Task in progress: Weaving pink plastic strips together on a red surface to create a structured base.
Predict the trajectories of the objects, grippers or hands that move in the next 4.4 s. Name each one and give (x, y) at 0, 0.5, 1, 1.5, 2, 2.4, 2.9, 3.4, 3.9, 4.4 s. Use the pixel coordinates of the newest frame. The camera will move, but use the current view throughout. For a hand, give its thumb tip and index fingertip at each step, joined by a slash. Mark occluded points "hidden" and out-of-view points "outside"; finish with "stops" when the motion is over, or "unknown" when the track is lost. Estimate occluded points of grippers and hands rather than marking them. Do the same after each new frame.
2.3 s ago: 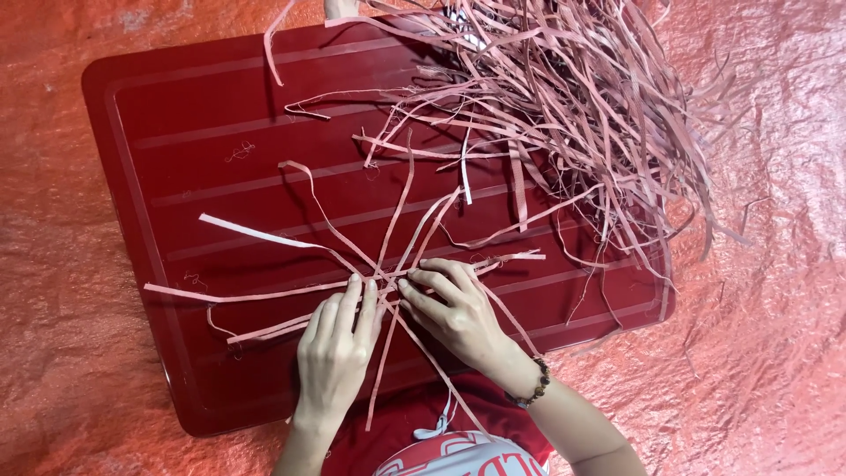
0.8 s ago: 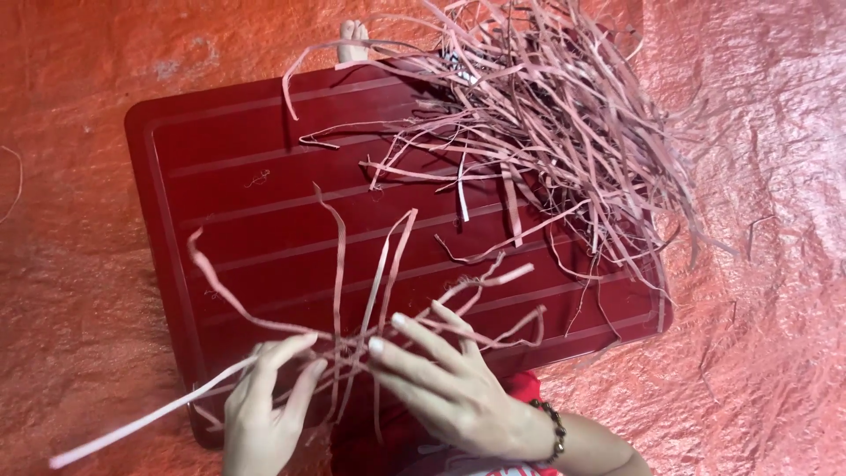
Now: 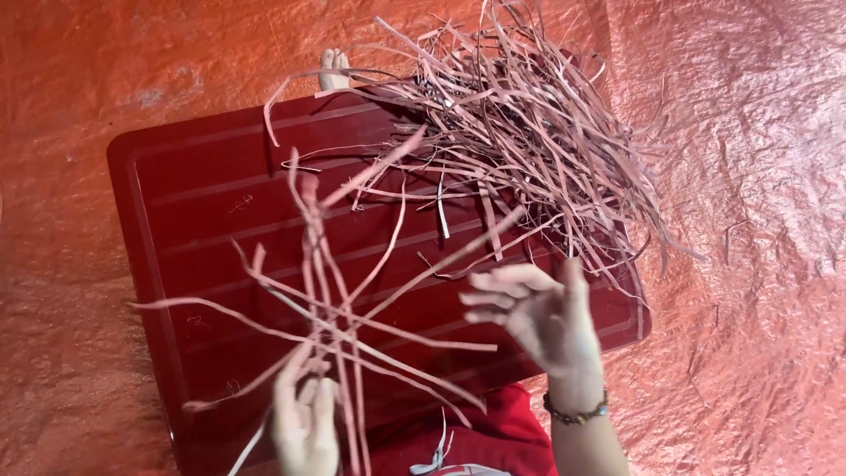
woven pink strip base: (332, 329) (363, 325) (362, 320) stops
single pink plastic strip: hidden hidden hidden hidden (569, 245) (508, 265) (508, 265) (497, 292) (547, 253) (330, 377)
left hand: (327, 385)/(306, 346) (381, 405)/(340, 353) (421, 430)/(383, 362) (402, 354)/(370, 316) (398, 349)/(375, 318) (398, 349)/(375, 318) (399, 347)/(377, 316) (397, 344)/(379, 316) (394, 348)/(378, 320) (350, 370)/(361, 354)
right hand: (575, 261)/(494, 281) (485, 283)/(473, 275) (497, 276)/(488, 268) (519, 168)/(524, 154) (590, 105)/(588, 108) (620, 79)/(620, 75) (552, 198)/(561, 187) (494, 283)/(499, 286) (550, 275)/(535, 271) (380, 390)/(377, 393)

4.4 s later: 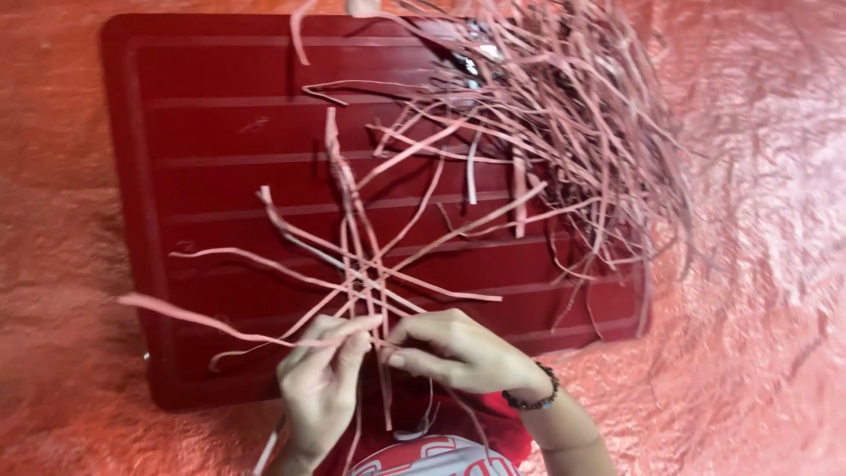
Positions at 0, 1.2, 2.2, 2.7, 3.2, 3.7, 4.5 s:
single pink plastic strip: (350, 341) (392, 318) (310, 239) (301, 243) (307, 235) (357, 228) (315, 169)
left hand: (361, 334)/(373, 318) (349, 351)/(342, 309) (369, 313)/(331, 283) (341, 305)/(288, 258) (325, 282)/(320, 253) (332, 287)/(324, 264) (335, 289)/(341, 273)
right hand: (392, 359)/(385, 361) (513, 285)/(462, 267) (326, 241)/(330, 241) (330, 248)/(324, 246) (324, 254)/(331, 258) (390, 217)/(389, 234) (331, 166)/(339, 184)

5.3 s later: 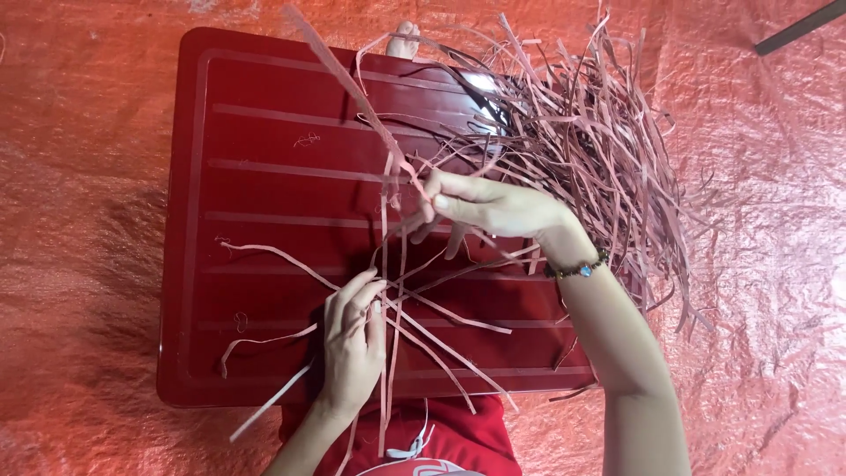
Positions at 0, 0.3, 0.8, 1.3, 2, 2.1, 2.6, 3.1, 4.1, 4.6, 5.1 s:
single pink plastic strip: (423, 192) (445, 262) (429, 254) (386, 257) (413, 263) (413, 263) (401, 265) (397, 276) (394, 283) stops
left hand: (376, 303)/(381, 283) (377, 306)/(384, 287) (379, 308)/(384, 287) (374, 319)/(392, 292) (386, 303)/(332, 266) (390, 310)/(344, 267) (405, 321)/(371, 285) (402, 317)/(358, 287) (401, 320)/(357, 292) (403, 324)/(373, 285) (398, 318)/(375, 286)
right hand: (435, 203)/(427, 222) (457, 257)/(462, 277) (441, 254)/(397, 243) (407, 253)/(388, 254) (443, 264)/(422, 250) (458, 260)/(436, 243) (411, 285)/(405, 266) (396, 292)/(394, 269) (397, 290)/(393, 279) stops

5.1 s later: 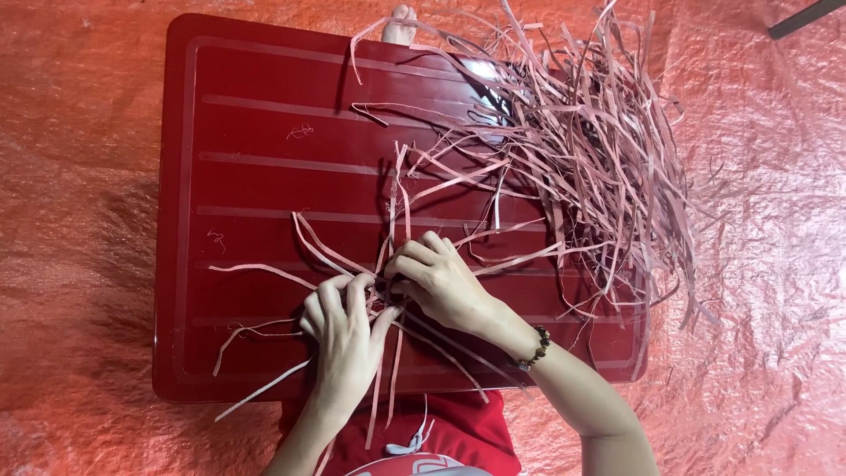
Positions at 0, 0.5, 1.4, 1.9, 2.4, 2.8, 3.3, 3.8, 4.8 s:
single pink plastic strip: (389, 279) (389, 279) (388, 279) (391, 279) (392, 280) (391, 279) (389, 277) (391, 277) (390, 261)
left hand: (394, 313)/(371, 280) (379, 325)/(369, 283) (387, 310)/(368, 293) (378, 298)/(385, 250) (367, 285)/(375, 275) (368, 290)/(372, 296) (374, 287)/(380, 285) (364, 293)/(378, 271) (372, 259)/(385, 254)

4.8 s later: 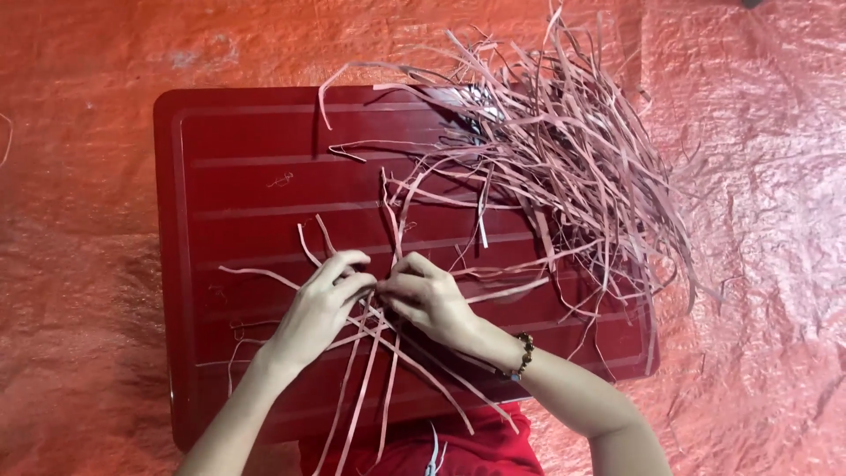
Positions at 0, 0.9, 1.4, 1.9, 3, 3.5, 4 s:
left hand: (364, 290)/(376, 283) (375, 331)/(358, 289) (375, 332)/(359, 293) (373, 326)/(362, 296) (368, 318)/(364, 283) (367, 317)/(370, 299) (380, 328)/(384, 318)
right hand: (385, 297)/(380, 290) (388, 305)/(381, 285) (384, 308)/(376, 289) (382, 306)/(376, 290) (410, 272)/(419, 271) (399, 294)/(392, 286) (399, 291)/(401, 288)

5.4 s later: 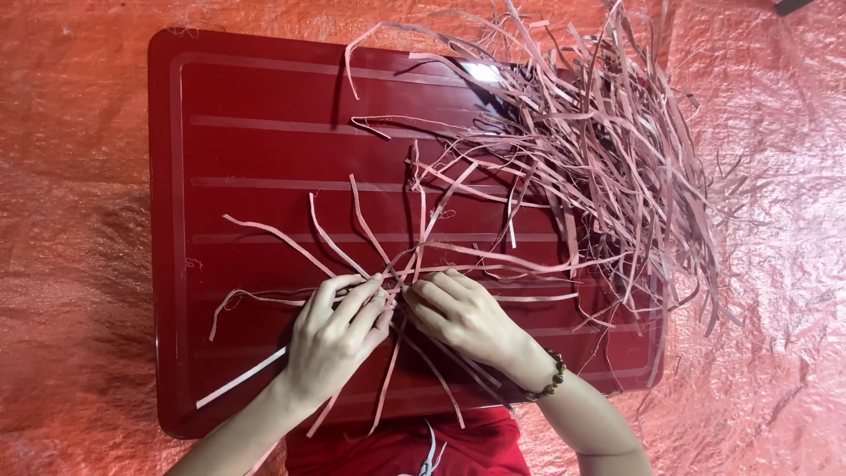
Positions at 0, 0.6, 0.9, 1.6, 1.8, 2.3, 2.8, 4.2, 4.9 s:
left hand: (384, 298)/(382, 295) (390, 304)/(382, 272) (390, 303)/(374, 273) (413, 337)/(377, 275) (410, 333)/(375, 278) (400, 317)/(379, 282) (401, 318)/(378, 282) (401, 310)/(380, 273) (395, 313)/(384, 282)
right hand: (409, 306)/(412, 298) (410, 305)/(407, 274) (408, 301)/(409, 268) (414, 299)/(409, 269) (417, 300)/(409, 274) (416, 306)/(407, 291) (416, 303)/(415, 301) (420, 293)/(420, 286) (412, 289)/(415, 290)

